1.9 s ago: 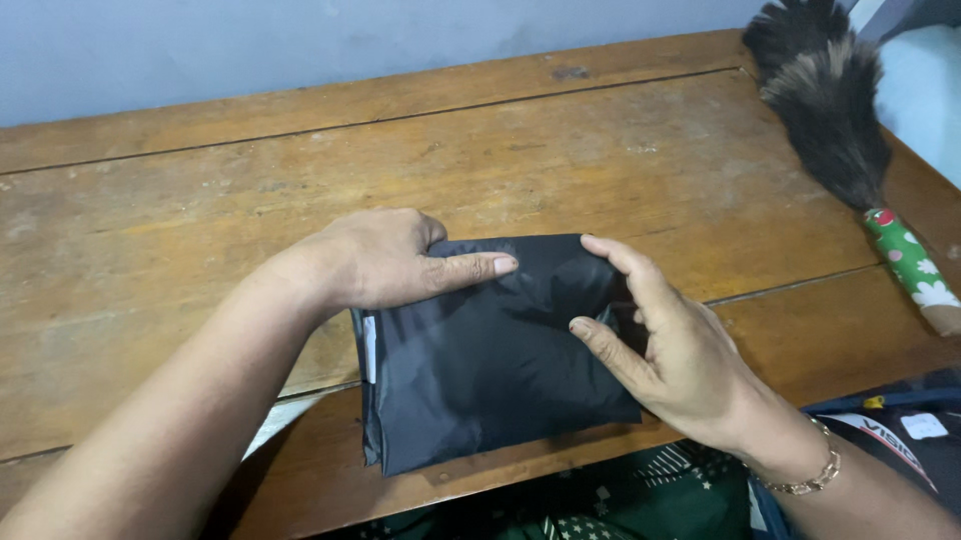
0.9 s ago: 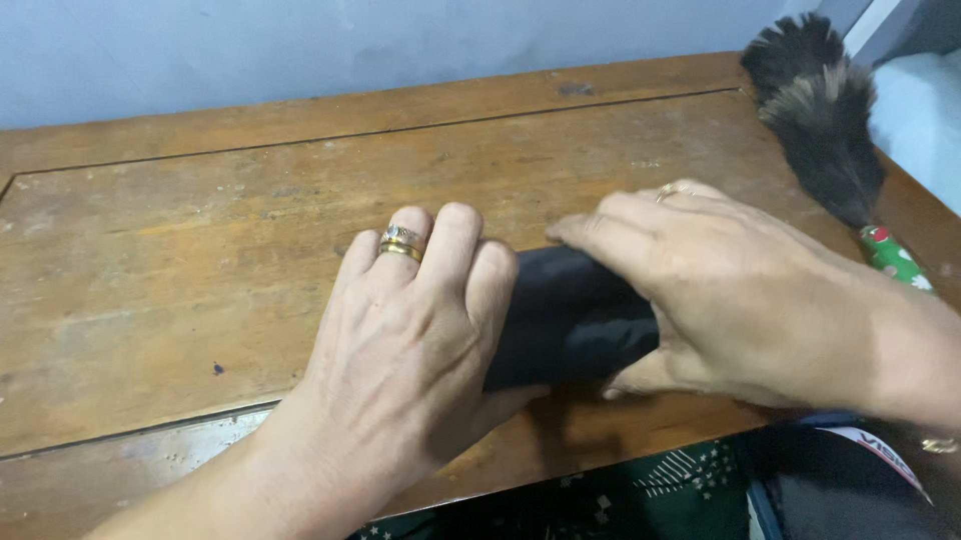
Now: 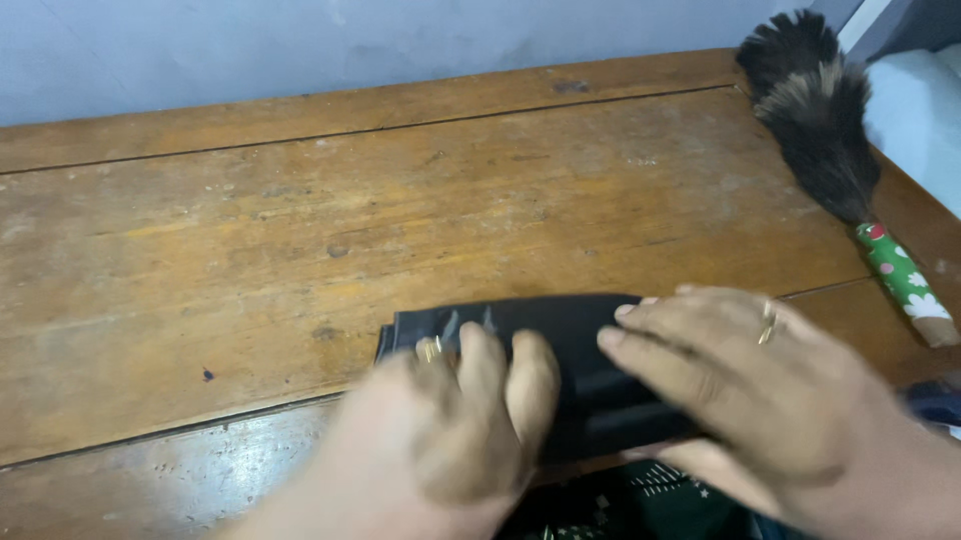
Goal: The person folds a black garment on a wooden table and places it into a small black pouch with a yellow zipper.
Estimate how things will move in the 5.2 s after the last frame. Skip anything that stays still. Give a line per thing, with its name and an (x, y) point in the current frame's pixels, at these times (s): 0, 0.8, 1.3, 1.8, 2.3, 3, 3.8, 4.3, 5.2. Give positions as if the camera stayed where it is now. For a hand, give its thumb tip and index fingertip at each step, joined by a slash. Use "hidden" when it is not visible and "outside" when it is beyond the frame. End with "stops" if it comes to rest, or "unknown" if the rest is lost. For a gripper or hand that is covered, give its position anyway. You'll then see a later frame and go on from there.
folded black garment: (559, 375) (519, 359) (512, 367) (511, 366) (513, 367) (506, 359) (506, 358) (499, 359) (508, 253)
left hand: (525, 427)/(525, 348) (506, 252)/(447, 288) (483, 256)/(443, 281) (479, 258)/(442, 280) (462, 256)/(435, 277) (471, 262)/(442, 277) (482, 265)/(439, 284) (486, 296)/(393, 331) (469, 279)/(433, 273)
right hand: (642, 453)/(612, 346) (524, 254)/(516, 266) (471, 287)/(477, 221) (473, 293)/(470, 249) (477, 302)/(469, 250) (479, 416)/(483, 277) (502, 374)/(493, 273) (515, 363)/(493, 271) (586, 294)/(505, 163)

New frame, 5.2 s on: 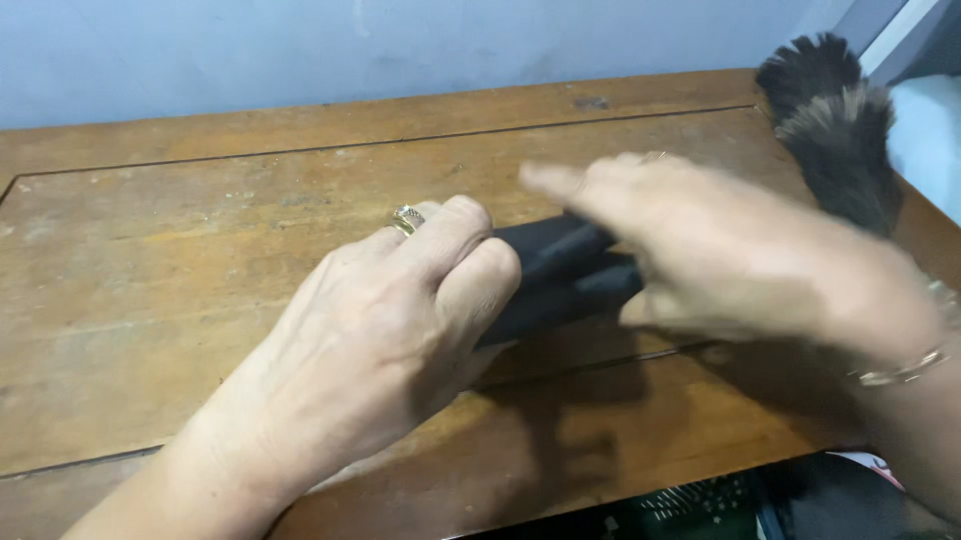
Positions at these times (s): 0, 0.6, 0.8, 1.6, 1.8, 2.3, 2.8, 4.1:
folded black garment: (541, 282) (484, 240) (490, 246) (501, 244) (498, 247) (499, 253) (501, 251) (493, 264)
left hand: (504, 310)/(471, 305) (476, 320)/(523, 235) (492, 325)/(521, 253) (529, 281)/(493, 203) (532, 289)/(495, 206) (530, 294)/(494, 210) (532, 292)/(491, 212) (369, 188)/(368, 206)
right hand: (614, 323)/(536, 188) (544, 250)/(537, 248) (549, 257)/(538, 245) (561, 271)/(554, 263) (580, 334)/(555, 246) (487, 270)/(502, 181) (488, 274)/(504, 191) (487, 266)/(502, 187)

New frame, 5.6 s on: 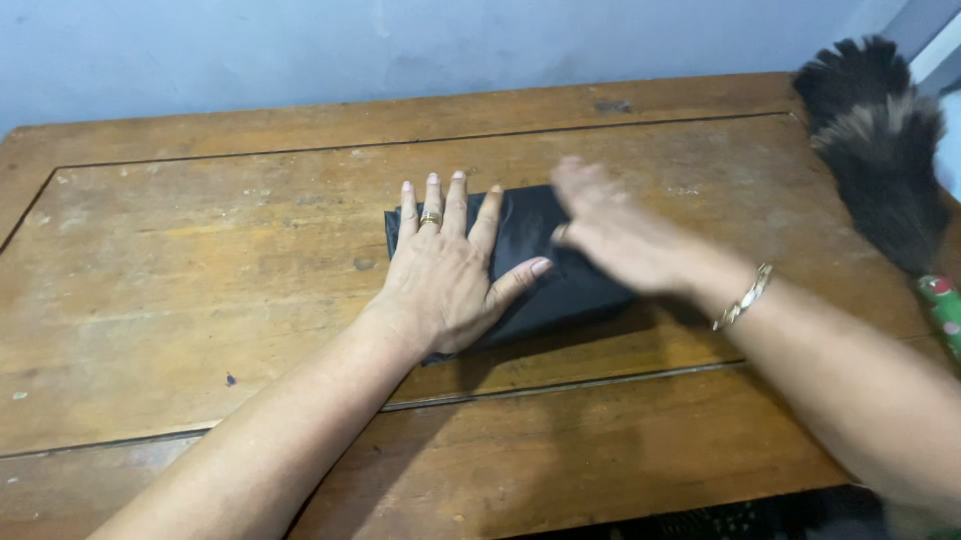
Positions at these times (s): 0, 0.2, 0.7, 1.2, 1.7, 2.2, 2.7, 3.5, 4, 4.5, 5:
folded black garment: (514, 267) (507, 263) (506, 270) (508, 282) (525, 230) (531, 236) (525, 214) (552, 272) (591, 332) (562, 357) (552, 360)
left hand: (548, 272)/(494, 195) (547, 284)/(498, 195) (544, 280)/(491, 195) (498, 270)/(441, 278) (486, 289)/(457, 196) (486, 305)/(453, 225) (503, 265)/(478, 231) (512, 236)/(519, 281) (470, 406)/(472, 325) (589, 461)/(565, 335) (589, 451)/(562, 334)
right hand: (560, 233)/(559, 174) (547, 190)/(572, 108) (553, 231)/(585, 191) (563, 269)/(591, 288) (603, 278)/(659, 138) (593, 299)/(619, 214) (594, 265)/(602, 216) (629, 322)/(591, 249) (629, 270)/(591, 226) (584, 294)/(559, 228) (567, 325)/(578, 225)

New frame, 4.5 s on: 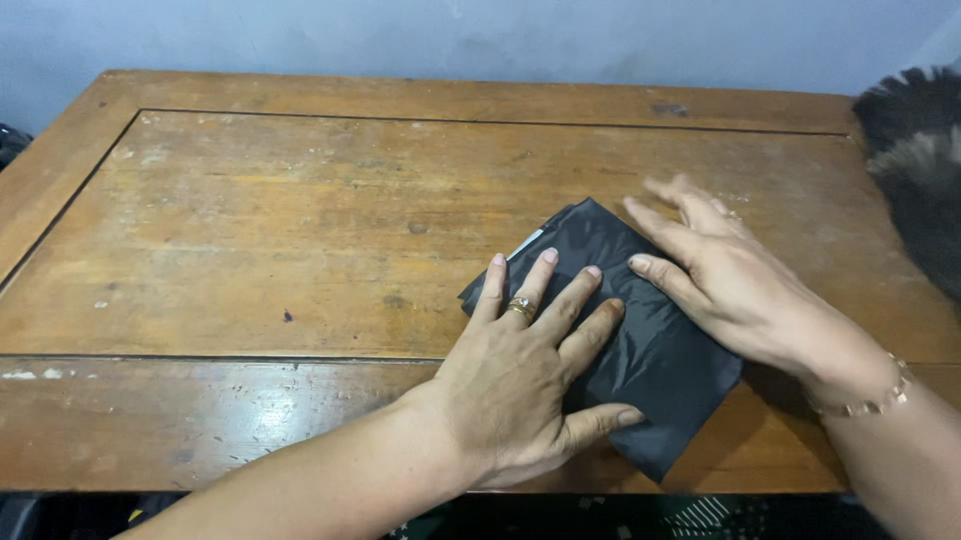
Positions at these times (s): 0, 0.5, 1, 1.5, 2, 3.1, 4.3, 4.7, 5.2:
folded black garment: (616, 330) (606, 331) (608, 327) (628, 321) (638, 298) (629, 315) (613, 323) stops
left hand: (637, 424)/(622, 309) (636, 417)/(617, 309) (639, 417)/(614, 312) (688, 409)/(623, 310) (642, 395)/(602, 315) (632, 397)/(587, 314) (553, 387)/(552, 406) (547, 378)/(555, 388) (556, 342)/(507, 296)
right hand: (643, 274)/(623, 210) (620, 304)/(641, 211) (709, 298)/(722, 242) (716, 266)/(775, 181) (668, 366)/(702, 291) (616, 271)/(613, 209) (611, 288)/(614, 214) stops

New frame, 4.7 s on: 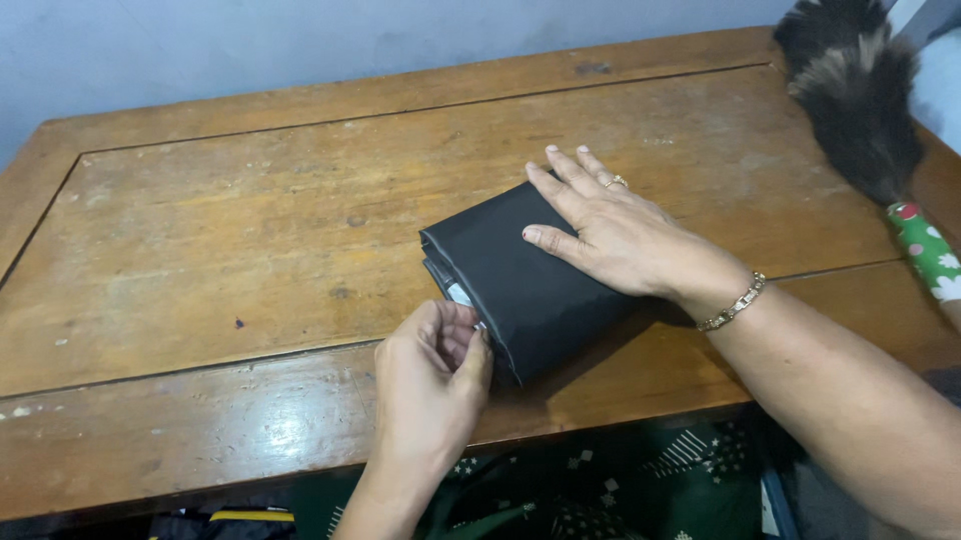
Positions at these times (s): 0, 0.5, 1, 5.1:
folded black garment: (533, 278) (536, 279) (544, 274) (372, 340)
left hand: (477, 337)/(487, 345) (480, 302)/(427, 267) (546, 299)/(490, 242) outside
right hand: (531, 241)/(532, 176) (526, 243)/(535, 177) (545, 242)/(559, 181) unknown

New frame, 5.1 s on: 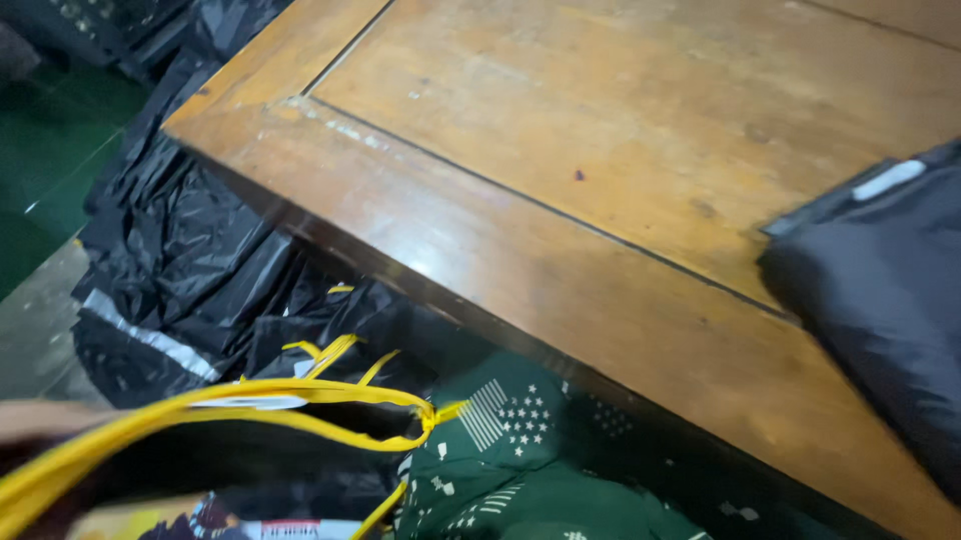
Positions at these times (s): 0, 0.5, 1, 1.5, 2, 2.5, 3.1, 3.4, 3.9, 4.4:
folded black garment: (893, 300) outside outside outside hidden outside outside outside outside outside
black pouch with yellow zipper: (210, 465) outside (822, 78) (917, 29) (917, 29) (745, 94) (773, 75) (828, 77) (866, 75) (883, 91)
left hand: (136, 447)/(76, 510) outside (699, 229)/(740, 203) outside outside (857, 196)/(813, 171) (882, 98)/(831, 110) (923, 148)/(895, 134) (923, 189)/(957, 173) (750, 219)/(761, 193)

